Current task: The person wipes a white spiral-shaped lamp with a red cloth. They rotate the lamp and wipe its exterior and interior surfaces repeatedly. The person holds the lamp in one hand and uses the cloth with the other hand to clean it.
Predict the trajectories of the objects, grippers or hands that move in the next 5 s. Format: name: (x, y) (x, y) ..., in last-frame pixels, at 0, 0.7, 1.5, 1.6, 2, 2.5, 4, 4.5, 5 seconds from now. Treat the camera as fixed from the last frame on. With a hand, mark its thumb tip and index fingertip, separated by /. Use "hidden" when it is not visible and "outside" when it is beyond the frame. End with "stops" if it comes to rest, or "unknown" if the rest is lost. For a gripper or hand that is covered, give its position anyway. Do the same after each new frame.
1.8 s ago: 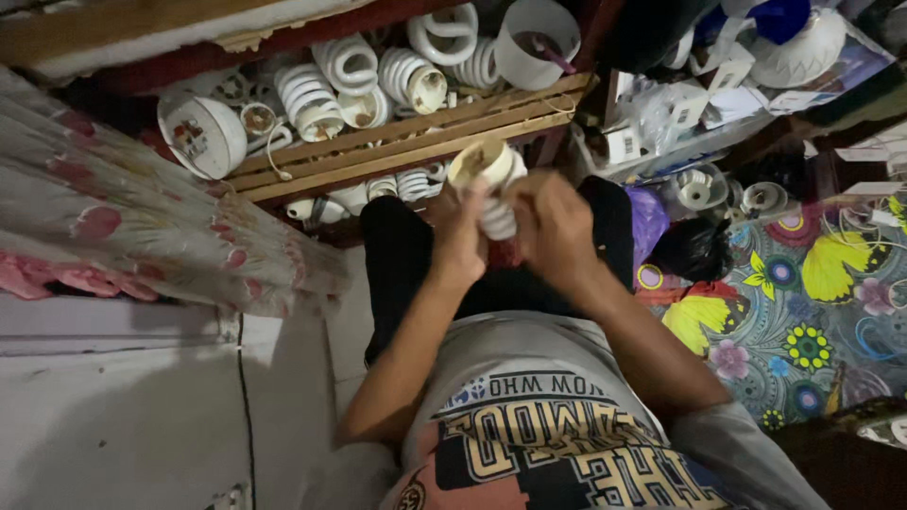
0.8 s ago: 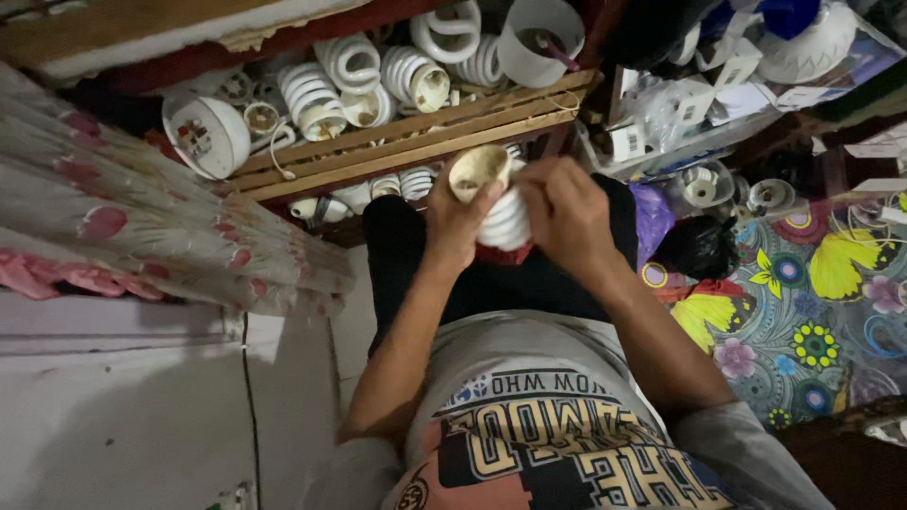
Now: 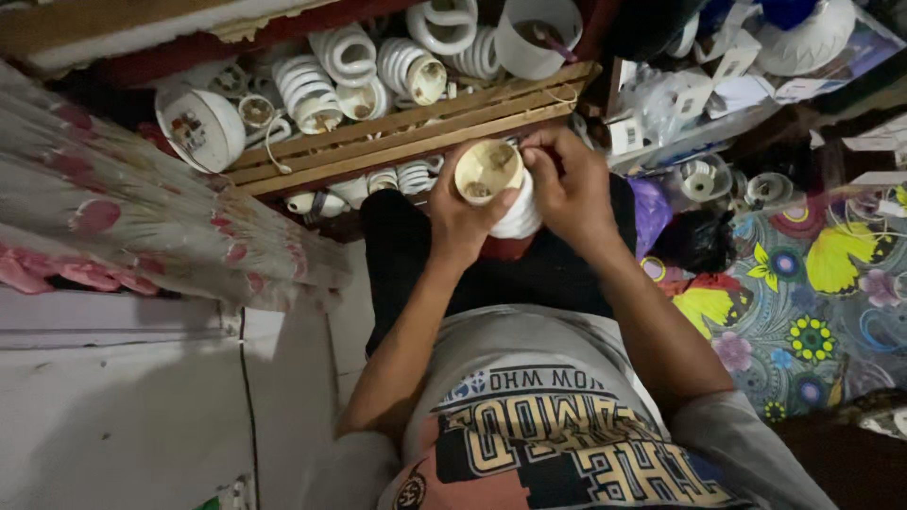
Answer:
white spiral lamp with cream base: (497, 186) (493, 186) (490, 194) (472, 186) (473, 182) (484, 175) (506, 178) (494, 173) (499, 168)
left hand: (522, 192)/(478, 141) (516, 187)/(470, 142) (510, 201)/(475, 155) (492, 178)/(455, 152) (497, 183)/(453, 147) (505, 175)/(460, 140) (511, 178)/(494, 138) (511, 174)/(470, 141) (515, 173)/(468, 130)
right hand: (531, 150)/(528, 146) (524, 147)/(518, 146) (528, 158)/(522, 159) (517, 191)/(510, 186) (520, 190)/(516, 182) (529, 151)/(522, 151) (557, 152)/(551, 149) (522, 210)/(511, 211) (554, 166)/(544, 163)

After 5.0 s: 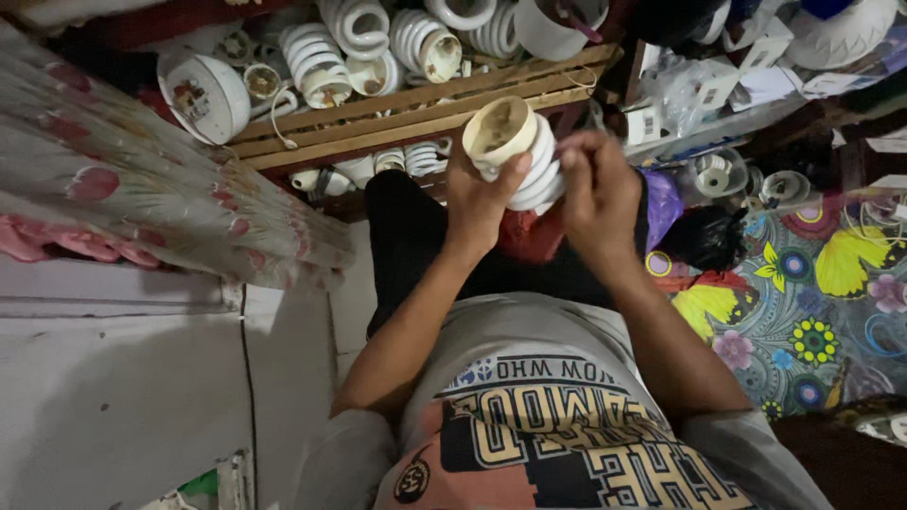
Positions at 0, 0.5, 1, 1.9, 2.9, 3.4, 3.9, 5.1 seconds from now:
white spiral lamp with cream base: (514, 152) (516, 156) (511, 135) (522, 103) (533, 96) (527, 99) (524, 94) (524, 83)
red cloth: (531, 234) (540, 234) (525, 198) (529, 167) (547, 158) (545, 159) (537, 154) (529, 149)
left hand: (531, 158)/(483, 110) (540, 160)/(496, 120) (533, 134)/(485, 96) (555, 104)/(517, 78) (562, 108)/(519, 76) (554, 108)/(515, 73) (552, 100)/(510, 65) (556, 81)/(509, 61)
right hand: (575, 152)/(564, 149) (586, 147)/(574, 146) (547, 164)/(539, 162) (572, 111)/(564, 116) (588, 115)/(581, 118) (593, 103)/(584, 101) (569, 125)/(565, 126) (559, 138)/(551, 140)

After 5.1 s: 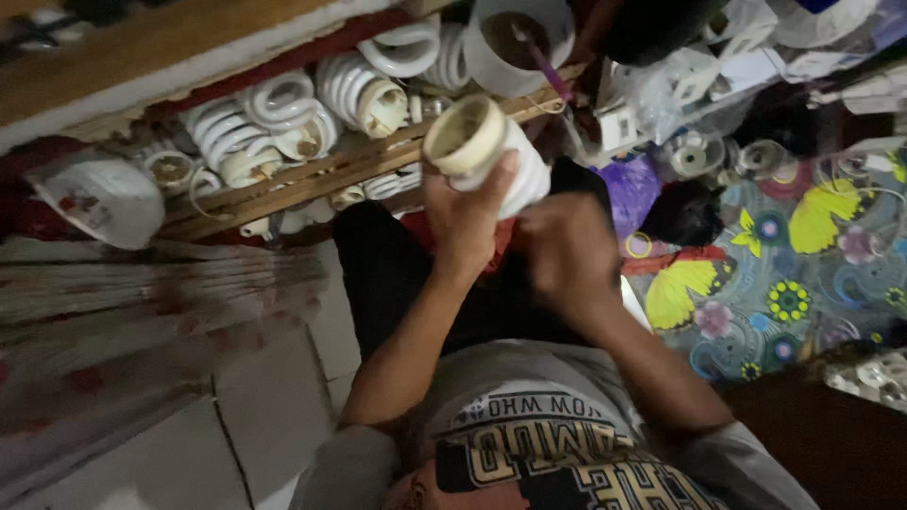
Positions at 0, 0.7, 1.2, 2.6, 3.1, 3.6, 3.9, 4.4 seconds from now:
white spiral lamp with cream base: (486, 154) (502, 162) (490, 157) (472, 149) (466, 152) (460, 191) (456, 189) (477, 207)
red cloth: (502, 241) (506, 237) (518, 246) (508, 237) (490, 243) (481, 259) (489, 254) (485, 270)
left hand: (524, 156)/(466, 124) (521, 151)/(498, 124) (482, 128)/(491, 124) (500, 109)/(442, 116) (511, 155)/(436, 116) (487, 196)/(444, 160) (479, 202)/(432, 150) (506, 225)/(452, 163)
right hand: (534, 228)/(526, 228) (547, 214)/(551, 234) (537, 212)/(532, 208) (515, 201)/(528, 202) (536, 173)/(535, 175) (520, 203)/(516, 196) (513, 188)/(512, 183) (520, 187)/(509, 187)

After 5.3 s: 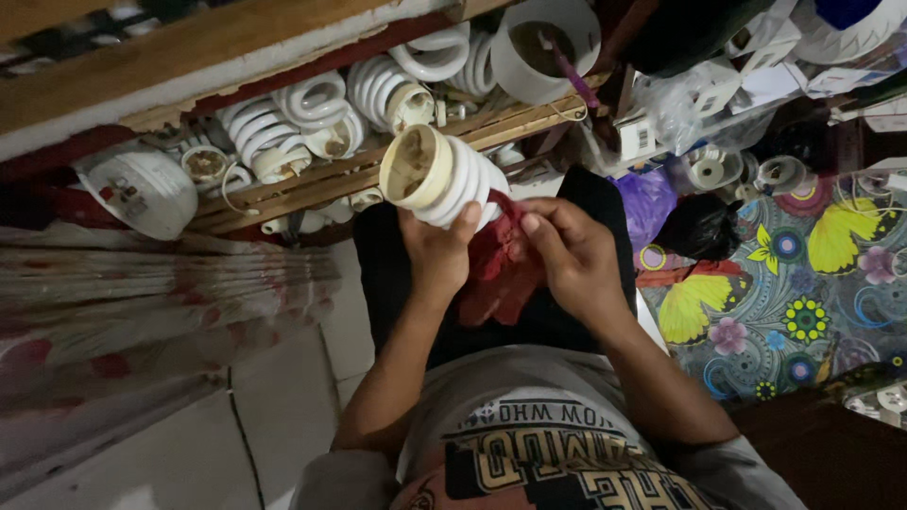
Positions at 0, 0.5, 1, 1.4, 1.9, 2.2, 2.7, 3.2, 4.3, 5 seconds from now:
white spiral lamp with cream base: (444, 177) (442, 179) (458, 175) (447, 174) (438, 186) (446, 193) (440, 185) (453, 186) (439, 193) (448, 207)
red cloth: (499, 258) (497, 242) (506, 250) (501, 249) (499, 250) (504, 253) (506, 252) (512, 249) stops
left hand: (484, 203)/(424, 161) (487, 202)/(426, 156) (497, 195)/(446, 155) (498, 202)/(442, 153) (499, 229)/(430, 171) (502, 233)/(437, 174) (494, 225)/(424, 170) (499, 224)/(436, 172) (504, 223)/(439, 172) (507, 249)/(444, 192)
right hand: (523, 220)/(510, 212) (530, 203)/(524, 193) (520, 226)/(519, 214) (520, 229)/(515, 224) (530, 228)/(531, 219) (532, 224)/(539, 219) (530, 231)/(525, 227) (552, 214)/(540, 211) (512, 228)/(522, 206) (519, 198)/(525, 189)

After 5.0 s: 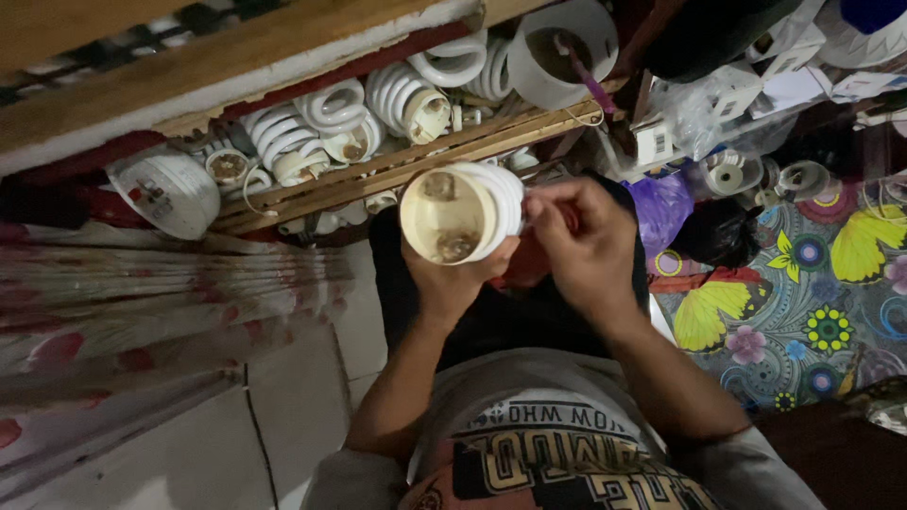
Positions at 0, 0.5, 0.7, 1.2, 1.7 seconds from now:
white spiral lamp with cream base: (461, 211) (466, 209) (487, 208) stops
red cloth: (529, 255) (523, 250) (513, 274) stops
left hand: (518, 253)/(456, 196) (502, 227)/(448, 180) (514, 235)/(469, 172) (506, 234)/(473, 176) (512, 207)/(482, 167)
right hand: (530, 203)/(536, 194) (526, 211)/(526, 205) (545, 178)/(546, 169) (528, 226)/(535, 223) (530, 221)/(536, 223)

